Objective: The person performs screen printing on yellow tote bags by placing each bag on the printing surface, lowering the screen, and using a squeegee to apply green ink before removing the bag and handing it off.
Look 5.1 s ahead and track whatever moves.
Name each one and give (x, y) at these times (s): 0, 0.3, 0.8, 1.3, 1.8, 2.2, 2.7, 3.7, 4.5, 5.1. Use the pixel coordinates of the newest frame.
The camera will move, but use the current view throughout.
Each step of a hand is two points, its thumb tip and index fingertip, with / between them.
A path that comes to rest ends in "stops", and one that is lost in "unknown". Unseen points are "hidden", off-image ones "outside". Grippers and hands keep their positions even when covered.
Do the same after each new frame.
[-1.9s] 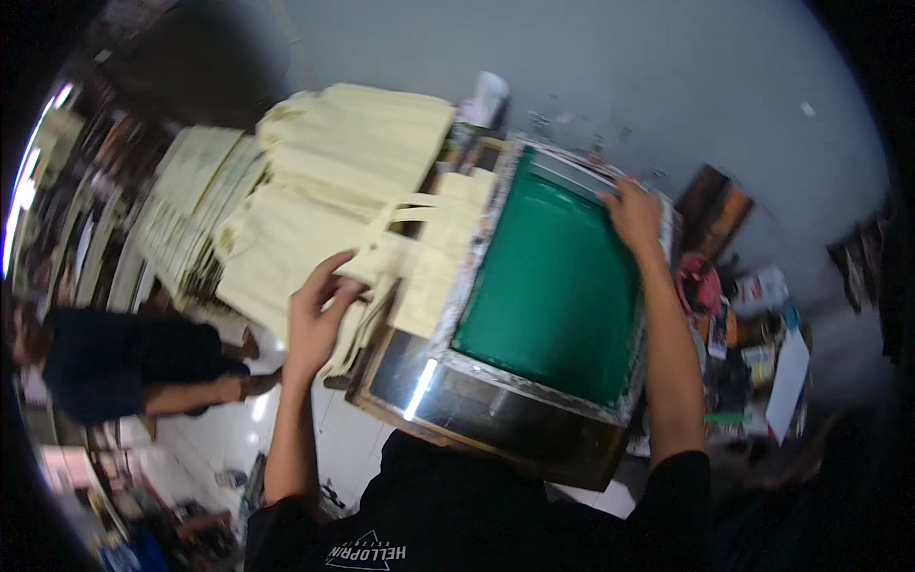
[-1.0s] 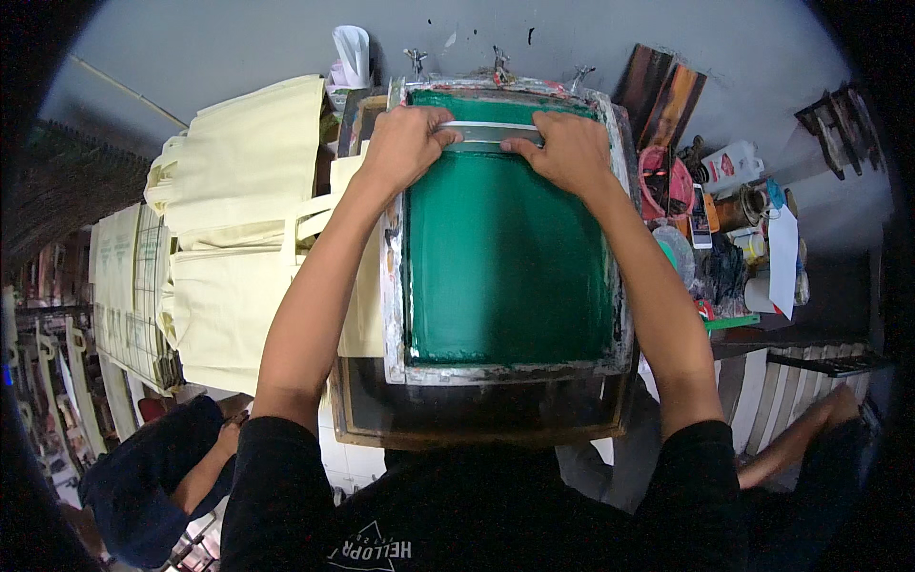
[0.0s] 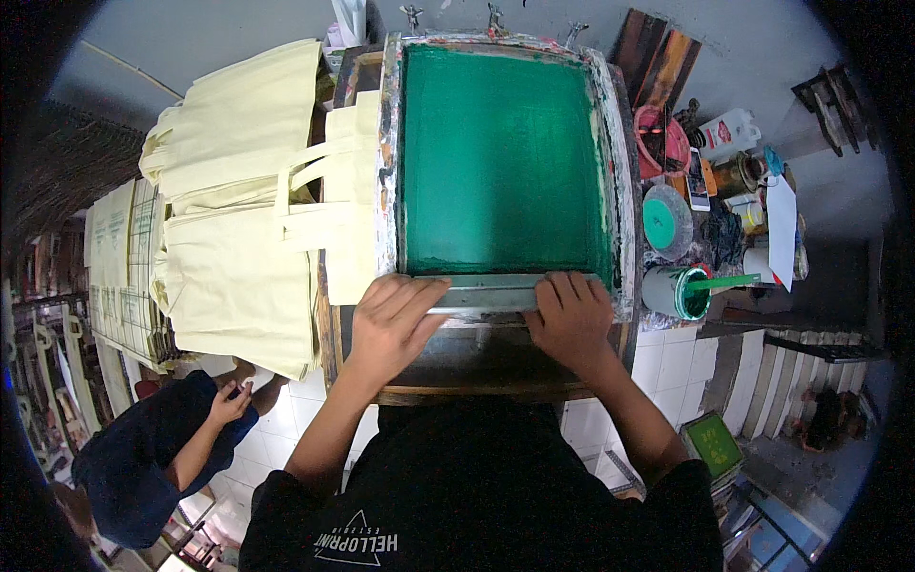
metal squeegee: (483, 297) (499, 307) hidden hidden hidden hidden hidden (499, 242) (481, 49) (485, 80)
green printing screen frame: (500, 172) (509, 170) outside outside outside outside outside (502, 170) stops
yellow tote bag: (353, 193) (353, 193) (497, 158) (446, 165) (226, 271) (226, 271) (226, 271) hidden hidden hidden
yellow tote bag: hidden hidden (500, 259) (500, 259) (470, 194) (477, 187) (474, 184) (351, 199) stops
left hand: (446, 319)/(438, 280) (420, 328)/(344, 272) (380, 197)/(335, 163) (284, 198)/(276, 197) (556, 169)/(519, 115) (599, 167)/(556, 100) (605, 167)/(559, 99) (481, 324)/(485, 332) (474, 341)/(493, 342) (455, 83)/(446, 69)
right hand: (532, 308)/(543, 290) (567, 312)/(562, 289) unknown

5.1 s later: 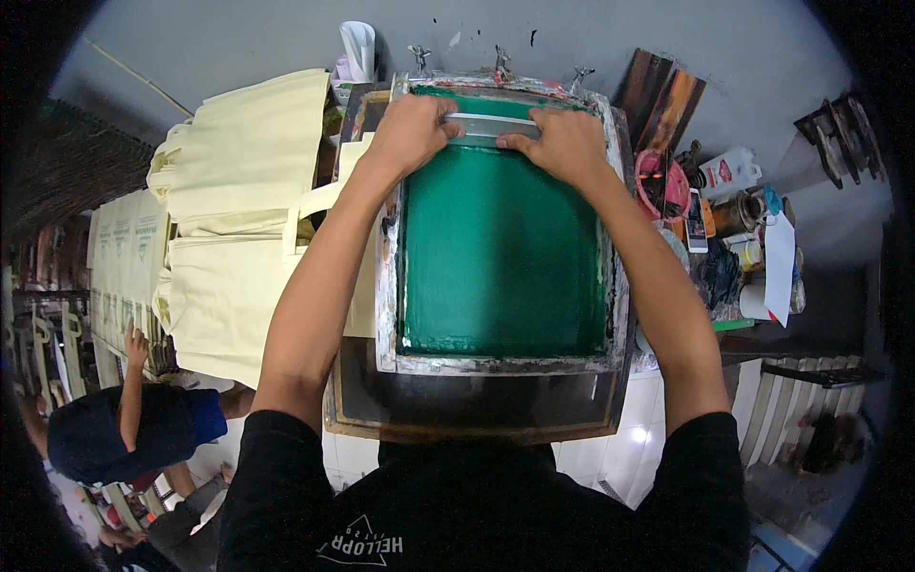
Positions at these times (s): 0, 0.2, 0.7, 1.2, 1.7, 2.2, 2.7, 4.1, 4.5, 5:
metal squeegee: (489, 126) (491, 157) (493, 305) (503, 353) hidden hidden hidden hidden hidden outside
green printing screen frame: (502, 229) (502, 229) (502, 229) (516, 226) (541, 48) (542, 2) (528, 6) (521, 7) (518, 7) (537, 59)
yellow tote bag: (360, 250) (360, 250) (360, 250) (360, 250) (504, 223) (449, 202) (56, 365) stops
yellow tote bag: hidden hidden hidden hidden (511, 322) (511, 322) (482, 244) (478, 231) (477, 225) (353, 232)
left hand: (459, 129)/(451, 113) (460, 160)/(453, 145) (453, 310)/(448, 298) (438, 373)/(360, 315) (384, 253)/(344, 217) (309, 243)/(295, 243) (506, 192)/(500, 155) (601, 223)/(579, 158) (606, 222)/(580, 155) (613, 219)/(581, 156)
right hand: (499, 145)/(539, 130) (502, 175)/(546, 161) (507, 313)/(548, 297) (555, 354)/(556, 338) outside unknown

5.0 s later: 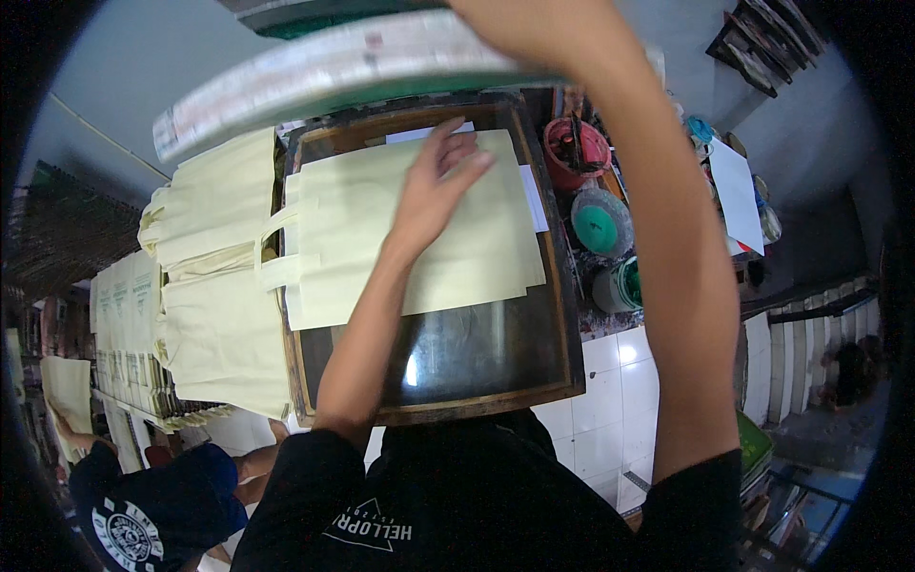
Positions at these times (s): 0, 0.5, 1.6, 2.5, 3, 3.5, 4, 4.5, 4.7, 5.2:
metal squeegee: (357, 11) (424, 274) (392, 122) (404, 208) (431, 309) (352, 55) hidden hidden hidden hidden
green printing screen frame: (400, 69) (423, 210) (417, 215) (417, 215) (417, 215) (389, 138) (396, 29) (390, 34) (390, 32) (381, 36)
yellow tote bag: (417, 229) (417, 229) (417, 229) (417, 229) (417, 229) (417, 229) (393, 222) (224, 320) stops
yellow tote bag: hidden hidden hidden hidden hidden hidden (413, 312) (404, 233) (405, 233) (419, 227)
left hand: (488, 169)/(459, 132) (424, 343)/(431, 354) (405, 350)/(428, 351) (372, 217)/(368, 209) (390, 344)/(361, 295) (303, 248)/(259, 213) (283, 260)/(267, 252) (407, 204)/(378, 167) (507, 191)/(476, 147) (525, 187)/(490, 144)
right hand: outside (448, 277)/(452, 262) (413, 123)/(429, 109) (423, 220)/(459, 200) (462, 315)/(474, 304) (462, 76)/(470, 49) outside outside outside outside

